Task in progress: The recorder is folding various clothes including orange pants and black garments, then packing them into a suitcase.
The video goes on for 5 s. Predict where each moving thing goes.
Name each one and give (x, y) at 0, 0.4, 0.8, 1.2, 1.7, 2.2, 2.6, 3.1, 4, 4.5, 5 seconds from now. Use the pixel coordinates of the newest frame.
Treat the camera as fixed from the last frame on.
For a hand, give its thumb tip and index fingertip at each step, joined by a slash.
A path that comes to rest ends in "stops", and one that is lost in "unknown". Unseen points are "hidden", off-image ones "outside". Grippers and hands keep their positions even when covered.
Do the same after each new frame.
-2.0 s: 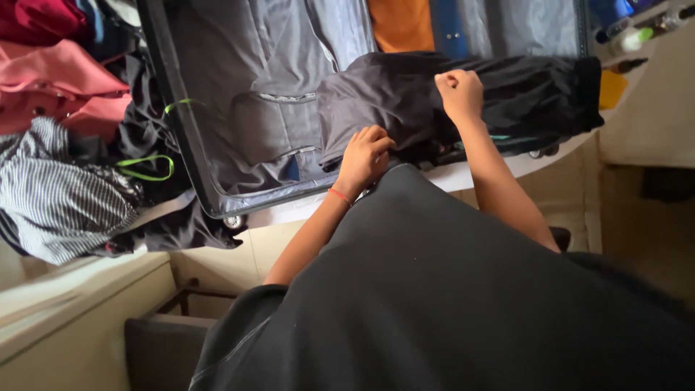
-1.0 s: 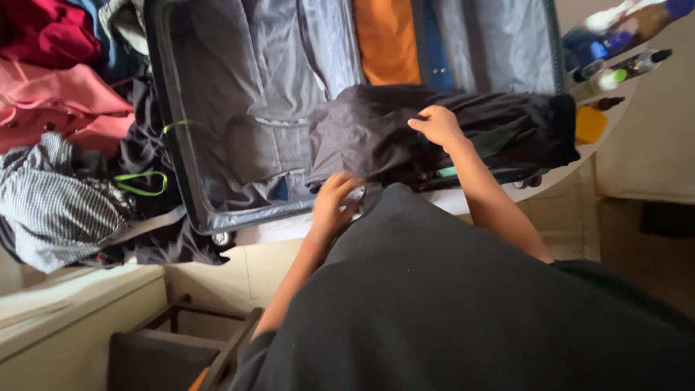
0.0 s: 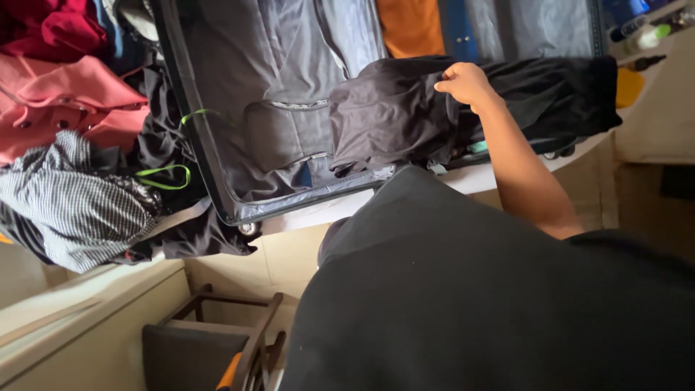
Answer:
black pants: (462, 111) (454, 113) (455, 109) (459, 112) (463, 102) (444, 105) (450, 110) (451, 108) (450, 109) (449, 96) (449, 92)
left hand: (292, 290)/(295, 286) (282, 276)/(288, 272) (283, 260)/(291, 257) (313, 165)/(322, 174) (379, 97)/(383, 97) (353, 94)/(358, 94) (374, 86)/(376, 82) (392, 79)/(391, 69) (392, 68)/(394, 31) (392, 43)/(389, 33) (410, 48)/(411, 36)
right hand: (437, 87)/(445, 83) (428, 91)/(435, 87) (431, 77)/(437, 79) (435, 97)/(438, 97) (403, 114)/(397, 92) (406, 89)/(411, 95) (418, 71)/(418, 65) (406, 81)/(403, 69) (404, 85)/(402, 65) (417, 119)/(427, 101) (431, 124)/(439, 120)

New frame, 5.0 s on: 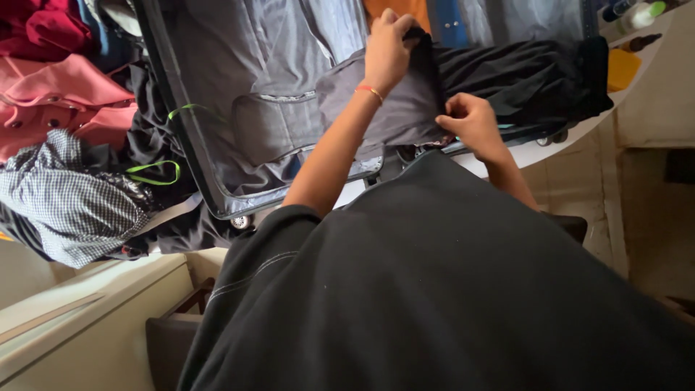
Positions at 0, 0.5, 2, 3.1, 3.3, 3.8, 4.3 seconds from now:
black pants: (456, 87) (436, 99) (388, 103) (369, 98) (370, 94) (416, 103) (473, 92)
left hand: (415, 43)/(416, 30) (316, 162)/(323, 147) (282, 157)/(276, 137) (271, 147)/(263, 123) (271, 143)/(258, 116) (288, 116)/(288, 77) (348, 27)/(367, 18)
right hand: (437, 120)/(445, 115) (399, 124)/(395, 118) (286, 70)/(291, 68) (265, 86)/(262, 78) (280, 166)/(269, 130) (328, 115)/(331, 115) (439, 117)/(426, 119)

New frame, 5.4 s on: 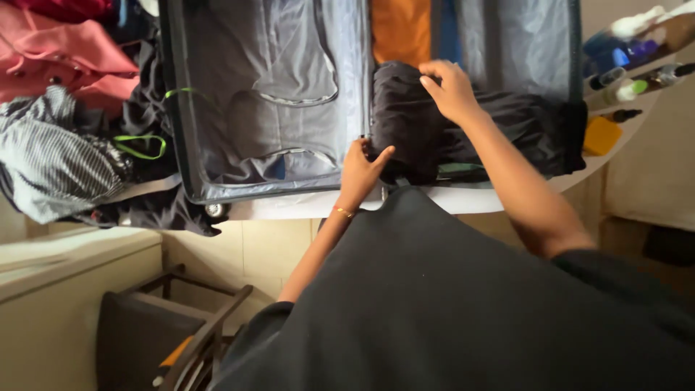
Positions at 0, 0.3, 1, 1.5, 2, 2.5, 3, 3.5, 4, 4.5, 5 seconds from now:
black pants: (467, 128) (463, 123) (477, 119) (476, 116) (481, 129) (513, 126) (522, 130) (522, 124) (531, 136) (521, 136) (524, 142)
left hand: (391, 150)/(367, 140) (386, 154)/(370, 144) (403, 95)/(414, 71) (389, 101)/(378, 83) (405, 147)/(396, 149) (453, 150)/(456, 140) (469, 142)/(455, 149) (492, 152)/(475, 162) (494, 179)/(490, 157) (489, 185)/(485, 168) (491, 188)/(491, 164)
right hand: (423, 79)/(425, 69) (387, 64)/(403, 68) (418, 123)/(424, 110) (404, 156)/(420, 126) (399, 112)/(420, 104) (513, 132)/(508, 118) (533, 138)/(529, 130) (549, 142)/(540, 123) (531, 91)/(535, 72) (505, 79)/(513, 71) (469, 103)/(485, 96)

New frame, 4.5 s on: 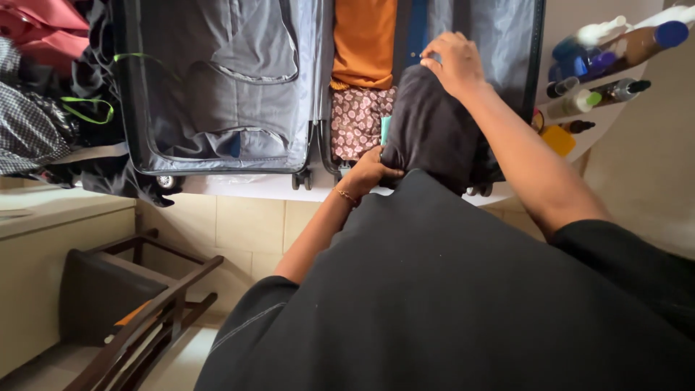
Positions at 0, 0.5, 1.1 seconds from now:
right hand: (418, 64)/(426, 56) (390, 87)/(409, 82) (409, 80)/(422, 54)

